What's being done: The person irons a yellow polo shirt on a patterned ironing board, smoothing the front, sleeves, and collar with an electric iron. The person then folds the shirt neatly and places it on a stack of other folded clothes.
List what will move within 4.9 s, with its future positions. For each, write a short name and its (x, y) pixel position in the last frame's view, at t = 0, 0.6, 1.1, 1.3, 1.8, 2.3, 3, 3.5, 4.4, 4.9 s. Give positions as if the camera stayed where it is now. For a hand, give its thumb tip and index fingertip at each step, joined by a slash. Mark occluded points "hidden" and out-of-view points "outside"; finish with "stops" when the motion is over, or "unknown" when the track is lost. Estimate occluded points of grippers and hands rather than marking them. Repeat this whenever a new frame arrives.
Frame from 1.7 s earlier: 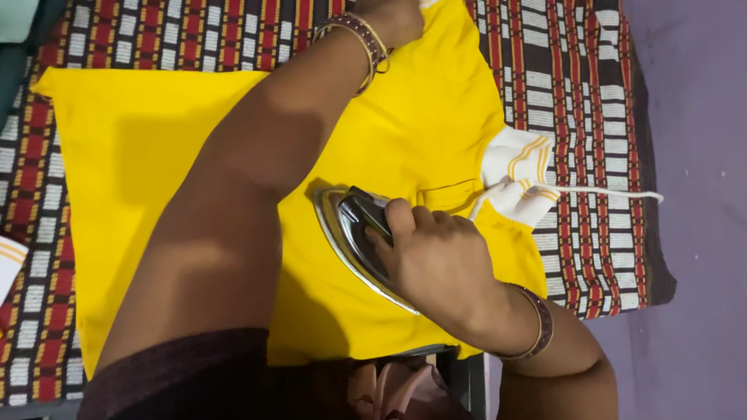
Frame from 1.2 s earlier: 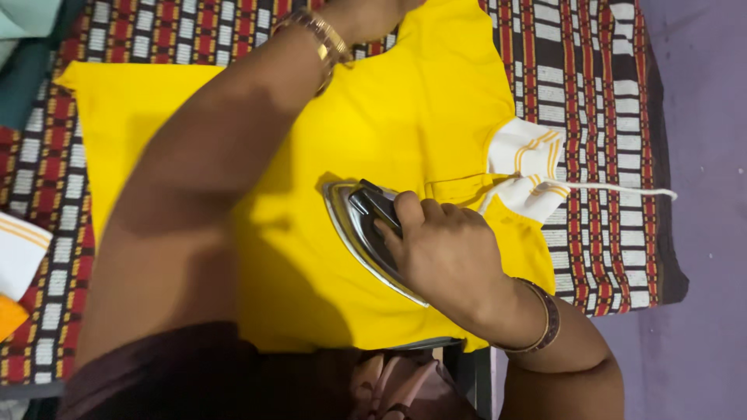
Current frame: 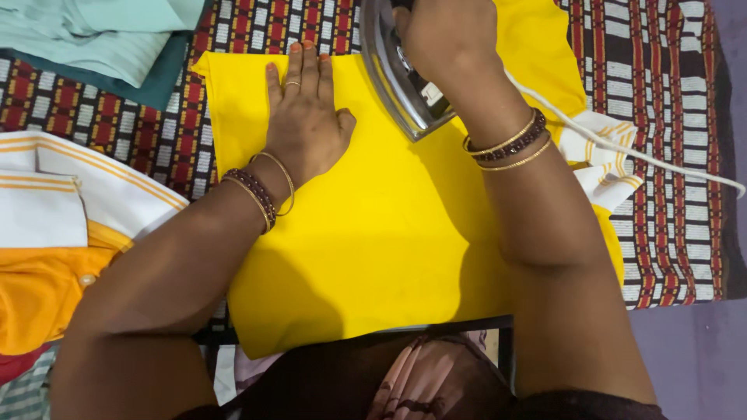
electric iron: (406, 64) (440, 155) (456, 156) (475, 136) (504, 135) (520, 120) (486, 129) (473, 123) (495, 114) (520, 102)
yellow polo shirt: (385, 192) (385, 192) (385, 192) (385, 192) (385, 206) (373, 193) (362, 196) (364, 197) (375, 197) (370, 190)
left hand: (344, 114)/(320, 62) (434, 126)/(414, 109) (499, 117)/(476, 100) (527, 100)/(508, 87) (534, 123)/(521, 101) (570, 99)/(553, 72) (526, 112)/(501, 87) (504, 104)/(485, 79) (540, 95)/(518, 69) (565, 84)/(543, 57)
right hand: (393, 17)/(414, 2) (495, 187)/(487, 163) (641, 124)/(642, 119) (634, 115)/(634, 113) (610, 132)/(619, 130) (595, 130)/(615, 127) (594, 138)/(612, 136) (596, 141)/(616, 140) (616, 161)/(625, 152) (579, 63)/(585, 69)

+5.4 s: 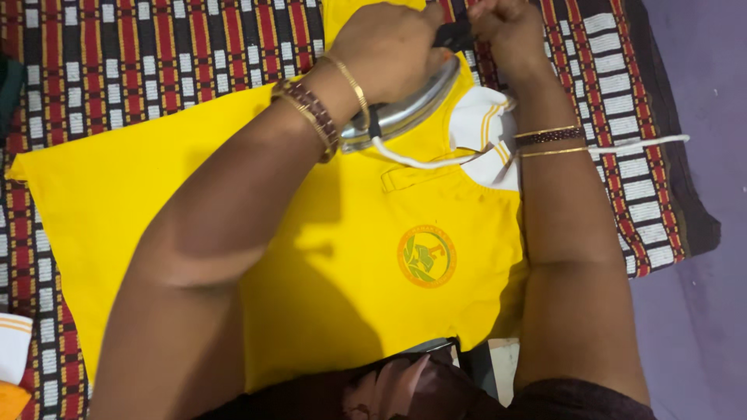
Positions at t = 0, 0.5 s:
electric iron: (403, 93) (403, 73)
left hand: (445, 59)/(425, 26) (449, 38)/(430, 15)

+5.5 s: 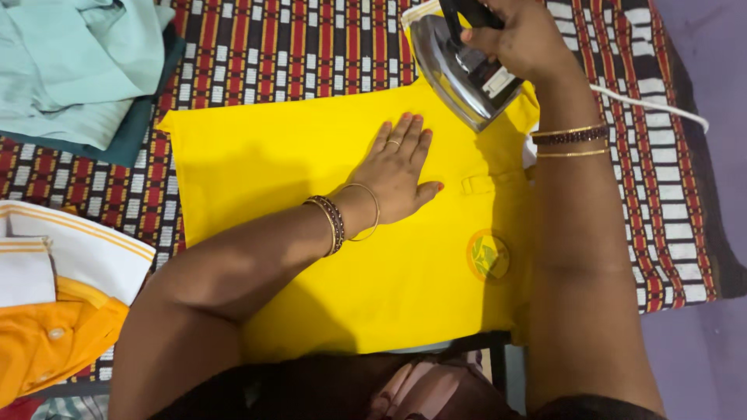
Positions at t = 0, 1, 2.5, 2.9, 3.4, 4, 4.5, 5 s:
electric iron: (467, 64) hidden hidden (608, 167) (593, 124) (614, 125) (655, 99) (622, 106)
left hand: (437, 185)/(424, 131) (439, 183)/(428, 129) (435, 181)/(422, 126) (436, 175)/(423, 119) (437, 174)/(426, 118) (430, 177)/(419, 121) (425, 175)/(414, 119) (432, 176)/(422, 122)

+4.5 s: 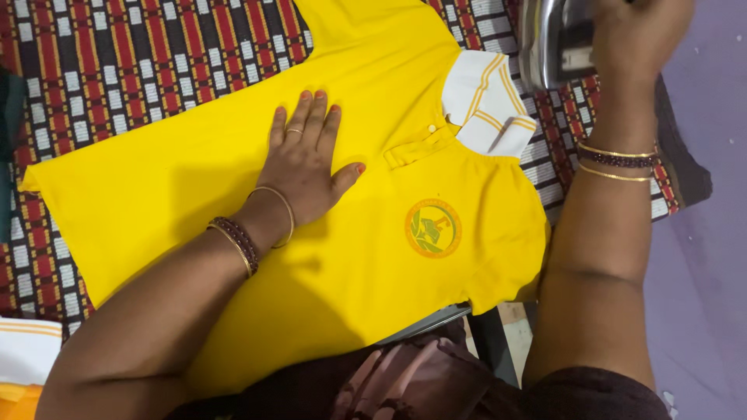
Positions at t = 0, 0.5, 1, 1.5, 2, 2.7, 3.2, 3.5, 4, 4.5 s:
electric iron: (563, 35) (519, 54) (487, 67) stops
yellow polo shirt: (303, 216) (303, 216) (303, 216) (303, 216) (298, 219) (273, 54) (260, 56) (287, 136) (275, 161) (262, 166)
left hand: (358, 165)/(332, 105) (367, 163)/(343, 107) (353, 178)/(341, 120) (143, 233)/(71, 220) (120, 257)/(89, 205) unknown

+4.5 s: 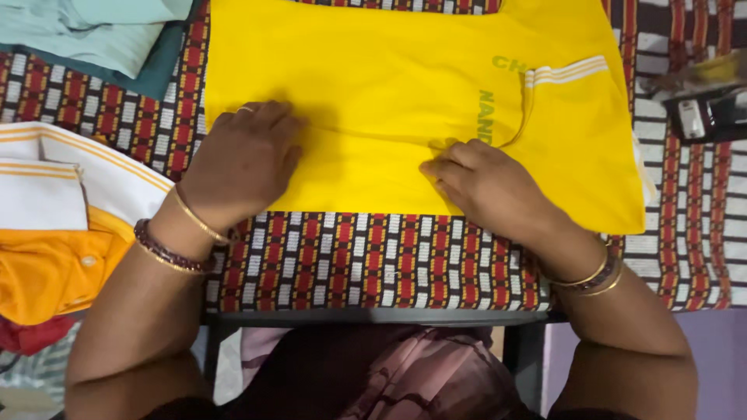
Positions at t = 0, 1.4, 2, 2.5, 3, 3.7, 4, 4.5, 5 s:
left hand: (297, 155)/(299, 127) (480, 193)/(493, 157) (515, 164)/(556, 144) (525, 177)/(518, 165) (503, 128)/(503, 106) (521, 209)/(547, 155) (524, 209)/(550, 152) (516, 206)/(528, 148) (351, 166)/(350, 116)
right hand: (440, 191)/(427, 173) (603, 169)/(628, 110) (646, 177)/(634, 136) (676, 177)/(658, 161) (616, 131)/(623, 105) (630, 152)/(641, 152) (608, 162)/(631, 152) (506, 132)/(507, 90) (500, 130)/(500, 92)

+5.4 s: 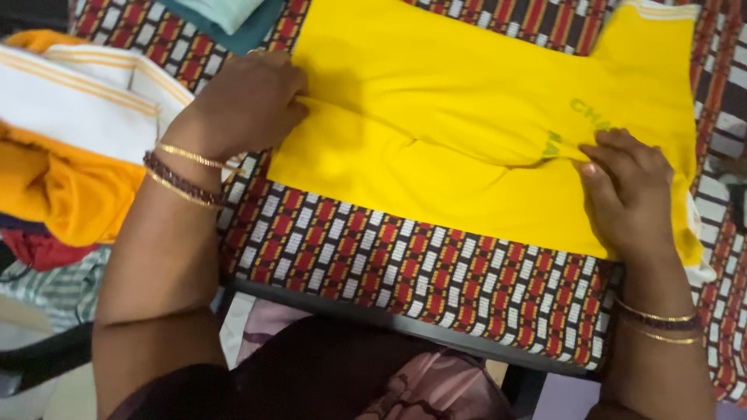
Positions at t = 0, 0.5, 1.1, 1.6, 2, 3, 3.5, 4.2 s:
yellow polo shirt: (484, 140) (478, 129) (482, 135) (486, 124) (504, 127) stops
left hand: (302, 108)/(294, 94) (298, 110)/(287, 54) (331, 195)/(350, 182) (343, 194)/(348, 185) (367, 208)/(387, 136) (416, 195)/(426, 135) (392, 149)/(375, 86) (431, 236)/(472, 186)
right hand: (584, 170)/(588, 158) (578, 181)/(584, 154) (541, 191)/(541, 160) (551, 168)/(563, 149) (506, 222)/(501, 180) (526, 201)/(534, 154) (541, 195)/(554, 146) outside

